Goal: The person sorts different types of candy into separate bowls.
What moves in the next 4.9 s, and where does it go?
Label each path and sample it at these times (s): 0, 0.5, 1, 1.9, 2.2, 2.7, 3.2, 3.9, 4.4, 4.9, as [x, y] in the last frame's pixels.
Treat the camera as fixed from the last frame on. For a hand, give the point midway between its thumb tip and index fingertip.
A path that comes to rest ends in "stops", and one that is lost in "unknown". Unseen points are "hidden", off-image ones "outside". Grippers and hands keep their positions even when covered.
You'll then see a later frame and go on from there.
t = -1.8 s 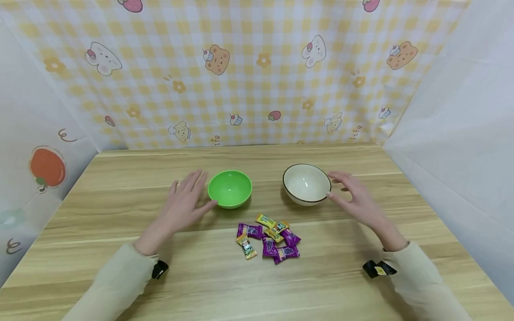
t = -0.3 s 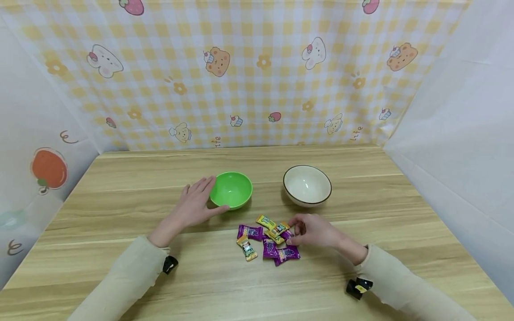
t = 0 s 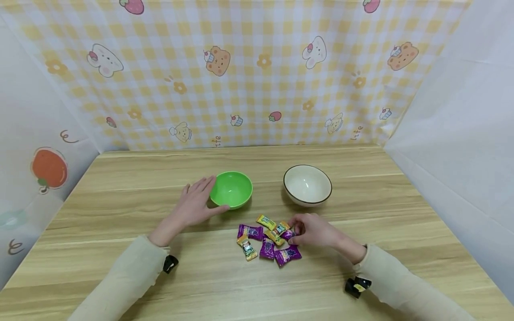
purple wrapped candy: [289, 235] [294, 236] [296, 227] [293, 199] [279, 191] [255, 191] [241, 182] [231, 196] stops
right hand: [287, 237] [287, 235] [291, 226] [288, 196] [275, 189] [251, 187] [236, 179] [246, 191] [250, 219] [243, 226]

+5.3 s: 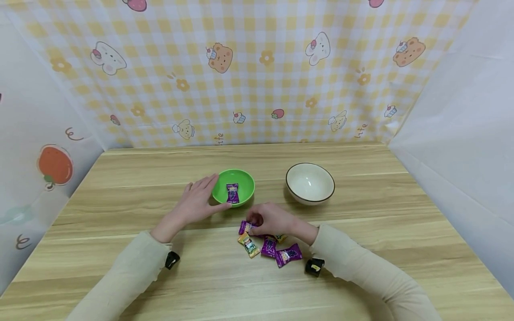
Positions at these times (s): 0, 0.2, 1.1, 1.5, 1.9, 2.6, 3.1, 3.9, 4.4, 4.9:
purple wrapped candy: [249, 229] [250, 229] [253, 228] [256, 219] [259, 201] [250, 184] [243, 176] [232, 192] stops
right hand: [245, 229] [245, 231] [248, 230] [252, 219] [254, 201] [245, 183] [238, 175] [251, 196] [260, 232] [263, 245]

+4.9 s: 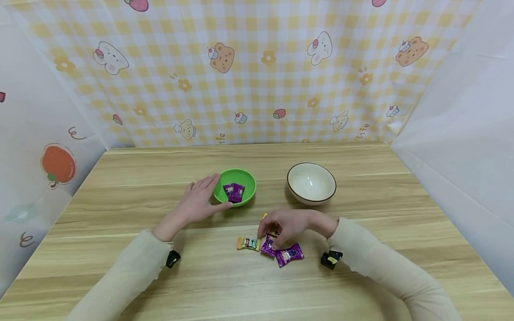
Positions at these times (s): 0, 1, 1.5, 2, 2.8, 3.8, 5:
purple wrapped candy: [269, 246] [269, 239] [267, 224] [269, 212] [257, 186] [239, 192] [239, 192]
right hand: [264, 245] [266, 246] [262, 226] [263, 211] [251, 185] [246, 176] [274, 221]

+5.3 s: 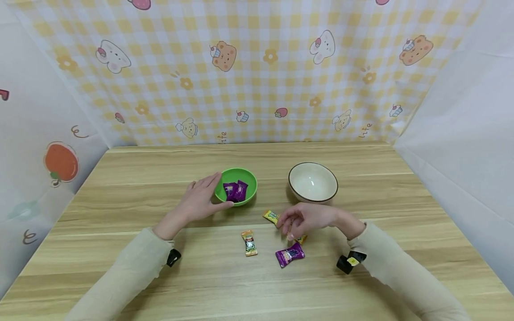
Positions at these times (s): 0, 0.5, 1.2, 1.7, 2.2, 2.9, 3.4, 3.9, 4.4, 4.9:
purple wrapped candy: [290, 254] [290, 256] [289, 258] [287, 254] [285, 243] [272, 211] [262, 191] [253, 183] [242, 183] [232, 183]
right hand: [281, 235] [284, 247] [282, 261] [281, 257] [279, 243] [267, 208] [255, 188] [247, 178] [241, 174] [247, 168]

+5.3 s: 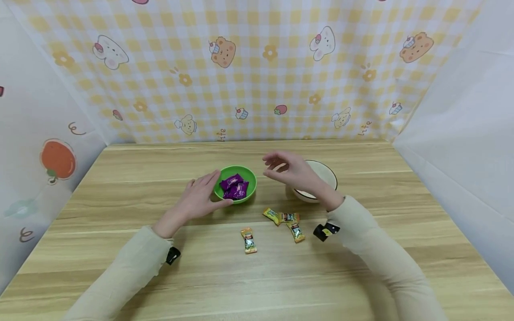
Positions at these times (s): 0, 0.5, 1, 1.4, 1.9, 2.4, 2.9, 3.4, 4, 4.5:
orange-yellow wrapped candy: [249, 241] [249, 241] [249, 241] [249, 241] [249, 241] [249, 241] [248, 240] [249, 237] [268, 203] [287, 188]
right hand: [261, 167] [289, 178] [313, 179] [318, 181] stops

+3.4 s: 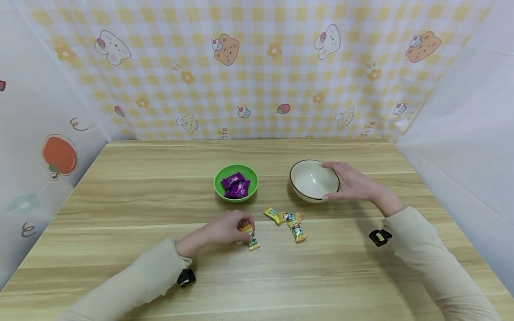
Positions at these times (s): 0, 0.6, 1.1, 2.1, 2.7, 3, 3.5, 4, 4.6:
orange-yellow wrapped candy: [251, 237] [270, 203] [290, 188] [313, 185] stops
left hand: [250, 236] [268, 200] [288, 183] [305, 180] [283, 204] [278, 210] [273, 218] [272, 223] [277, 214]

